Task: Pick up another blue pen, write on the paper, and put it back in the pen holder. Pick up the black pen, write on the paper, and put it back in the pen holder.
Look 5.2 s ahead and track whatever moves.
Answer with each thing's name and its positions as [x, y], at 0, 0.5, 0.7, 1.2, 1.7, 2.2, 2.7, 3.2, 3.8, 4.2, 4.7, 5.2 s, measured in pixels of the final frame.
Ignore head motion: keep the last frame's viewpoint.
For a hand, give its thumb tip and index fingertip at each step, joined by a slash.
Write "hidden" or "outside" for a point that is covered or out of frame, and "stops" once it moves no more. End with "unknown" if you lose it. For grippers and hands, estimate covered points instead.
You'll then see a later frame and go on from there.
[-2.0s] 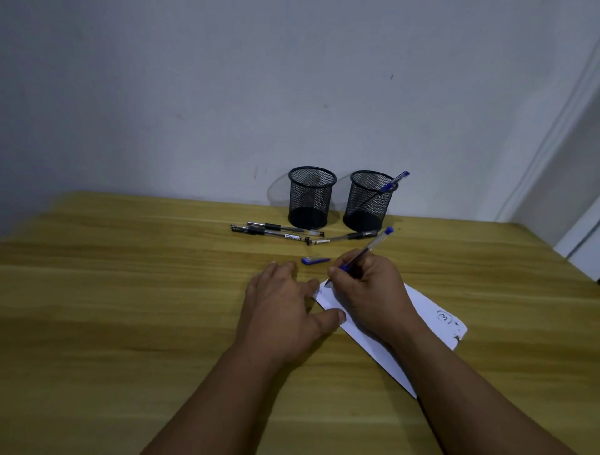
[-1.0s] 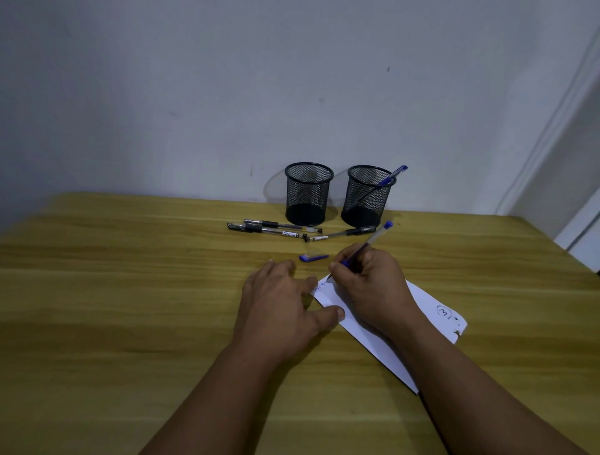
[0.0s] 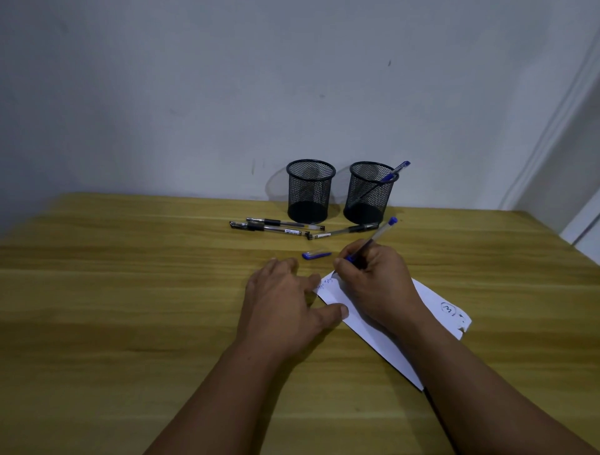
blue gel pen: [366, 246] [382, 212] [379, 215] [374, 219] [363, 222] [383, 202] [399, 162] [370, 188] [379, 184] stops
blue pen cap: [317, 255] [321, 254] [323, 251] [329, 240] [328, 242] [345, 220] hidden hidden [401, 166] stops
black gel pen: [342, 231] [342, 231] [342, 231] [342, 231] [342, 231] [342, 231] [342, 231] [342, 231] [347, 226] [341, 225] [357, 199] [364, 213]
black pen cap: [367, 226] hidden hidden hidden hidden hidden hidden hidden hidden hidden [314, 240] [319, 237]
left hand: [346, 307]/[323, 271] [315, 250]/[312, 240] [318, 245]/[316, 245] [322, 240]/[326, 231] [325, 241]/[330, 240] [344, 226]/[343, 211] [394, 205]/[348, 178] [390, 202]/[358, 187] [325, 232]/[319, 211] [312, 239]/[306, 221] [326, 233]/[343, 227] [333, 231]/[343, 229]
right hand: [339, 258]/[338, 266] [361, 206]/[354, 213] [358, 211]/[354, 218] [352, 216]/[352, 222] [340, 221]/[341, 226] [353, 211]/[349, 209] [406, 157]/[406, 159] [371, 172]/[374, 172] [354, 222]/[347, 220] [351, 223]/[345, 223] [341, 219]/[337, 203] [335, 229]/[332, 229]

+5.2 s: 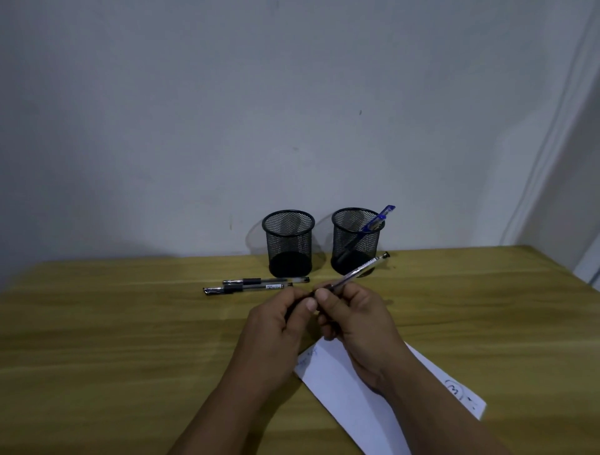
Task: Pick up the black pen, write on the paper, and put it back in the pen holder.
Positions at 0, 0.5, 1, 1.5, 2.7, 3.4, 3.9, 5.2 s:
black gel pen: [341, 282] [342, 284] [364, 275] [372, 276] [356, 315] [352, 319] [350, 318] [355, 316]
black pen cap: [295, 308] [295, 310] [302, 296] [288, 308] [277, 319] stops
left hand: [312, 299]/[324, 295] [308, 299]/[321, 310] [303, 296]/[313, 295] [290, 300]/[280, 315] [322, 366]/[316, 338] [317, 357]/[312, 336] [316, 360]/[313, 338] [316, 360]/[314, 341]
right hand: [315, 294]/[311, 296] [319, 285]/[316, 297] [338, 273]/[334, 281] [343, 275]/[339, 275] [329, 322]/[329, 339] [327, 324]/[324, 341] [326, 326]/[324, 343] [333, 324]/[331, 339]

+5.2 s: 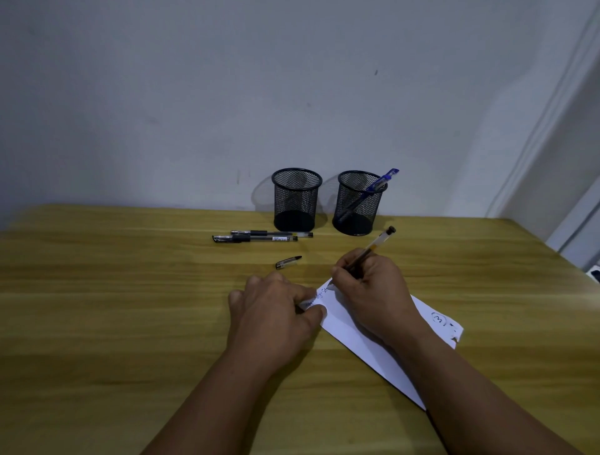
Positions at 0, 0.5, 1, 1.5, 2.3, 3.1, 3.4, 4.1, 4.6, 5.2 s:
black gel pen: [362, 258] [365, 256] [373, 253] [375, 240] [361, 245] [382, 222] [347, 168] [306, 191] stops
black pen cap: [288, 262] [288, 262] [288, 262] [293, 255] [318, 255] [342, 243] [337, 225] [328, 192] [323, 173] [323, 173]
black gel pen: [255, 238] [255, 238] [255, 238] [255, 238] [255, 238] [255, 238] [255, 238] [255, 238] [255, 238] [267, 234]
left hand: [323, 296]/[321, 282] [325, 297]/[321, 281] [323, 298]/[322, 285] [292, 253]/[292, 252] [316, 252]/[326, 255] [326, 239]/[330, 231] [307, 210]/[263, 185] [313, 199]/[283, 184] [267, 214]/[244, 191] [254, 239]/[253, 216]
right hand: [338, 268]/[336, 281] [341, 269]/[339, 280] [343, 261]/[342, 273] [354, 237]/[352, 241] [343, 241]/[341, 249] [355, 229]/[350, 225] [348, 171]/[349, 167] [306, 179]/[311, 173] [294, 202]/[293, 202] [280, 231]/[280, 232]

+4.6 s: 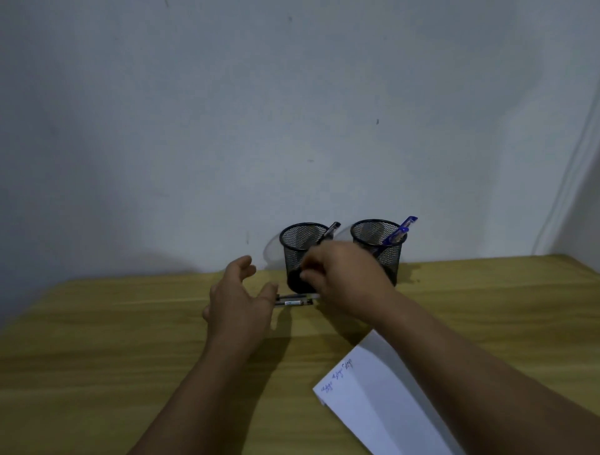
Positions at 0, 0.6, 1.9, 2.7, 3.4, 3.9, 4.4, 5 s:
black gel pen: [282, 302] [277, 308] [363, 287] [383, 279] [410, 323] [402, 333] [390, 336] [392, 330]
black pen cap: hidden hidden [318, 302] [306, 319] [291, 322] stops
left hand: [275, 280]/[250, 255] [263, 309]/[261, 282] [310, 300]/[320, 312] [296, 309]/[297, 312] [359, 405]/[342, 356] [362, 418]/[343, 371] [359, 412]/[341, 370] [362, 413]/[342, 369]
right hand: [301, 267]/[301, 265] [291, 298]/[291, 298] [338, 288]/[336, 292] [356, 277]/[354, 283] [366, 332]/[366, 339] [367, 346]/[367, 363] [360, 348]/[359, 364] [367, 346]/[365, 361]

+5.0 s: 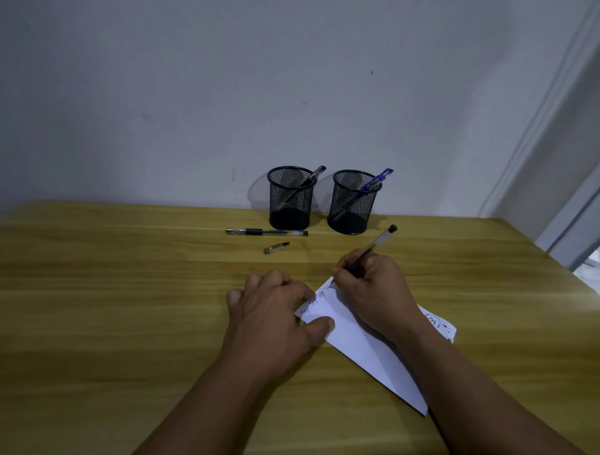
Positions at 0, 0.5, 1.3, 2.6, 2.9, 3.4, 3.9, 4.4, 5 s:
black gel pen: [364, 254] [364, 256] [369, 254] [374, 241] [373, 240] [367, 242] [365, 242] [357, 177] [304, 173]
black pen cap: [277, 248] [277, 248] [277, 248] [321, 249] [324, 249] [326, 252] [324, 255] [361, 218] [339, 189]
left hand: [333, 313]/[318, 286] [333, 314]/[318, 287] [332, 314]/[317, 288] [311, 251]/[321, 246] [311, 252]/[322, 245] [317, 254]/[329, 247] [315, 251]/[327, 256] [299, 211]/[272, 192] [303, 200]/[275, 184]
right hand: [340, 270]/[337, 280] [340, 271]/[338, 280] [341, 267]/[339, 279] [358, 238]/[354, 246] [360, 235]/[354, 248] [352, 238]/[349, 248] [348, 244]/[345, 245] [351, 194]/[347, 178] [295, 168]/[304, 168]

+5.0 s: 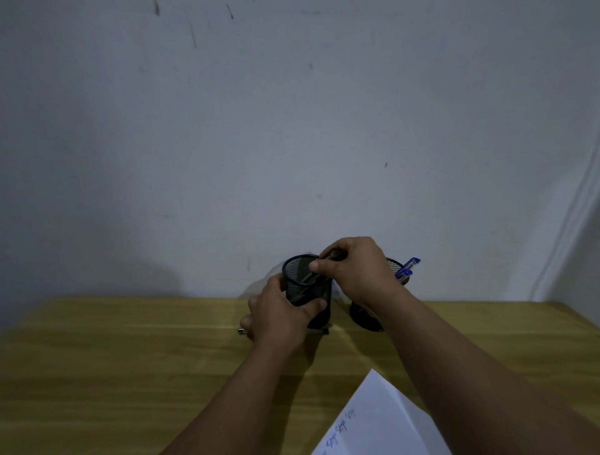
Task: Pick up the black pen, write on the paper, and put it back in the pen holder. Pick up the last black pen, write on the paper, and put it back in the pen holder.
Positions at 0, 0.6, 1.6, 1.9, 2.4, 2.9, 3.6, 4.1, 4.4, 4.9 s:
black gel pen: [320, 269] [322, 276] [323, 284] stops
black pen cap: [359, 293] [337, 261] stops
black gel pen: [316, 331] [316, 331] [349, 343] [356, 350] [358, 346] [361, 339] [360, 343] [361, 347] [365, 343] [362, 341]
left hand: [321, 295]/[291, 275] [299, 298]/[277, 277] [315, 353]/[326, 347] [319, 359]/[335, 356] [326, 356]/[347, 359] [330, 352]/[340, 368] [330, 353]/[340, 375] [329, 353]/[341, 379] [331, 354]/[335, 382] [341, 355]/[342, 380]
right hand: [311, 263]/[320, 262] [332, 261]/[344, 252] [324, 340]/[322, 357] [331, 349]/[326, 363] [338, 343]/[333, 356] [341, 334]/[340, 350] [343, 336]/[340, 354] [342, 341]/[339, 354] [346, 335]/[341, 351] [343, 335]/[342, 353]

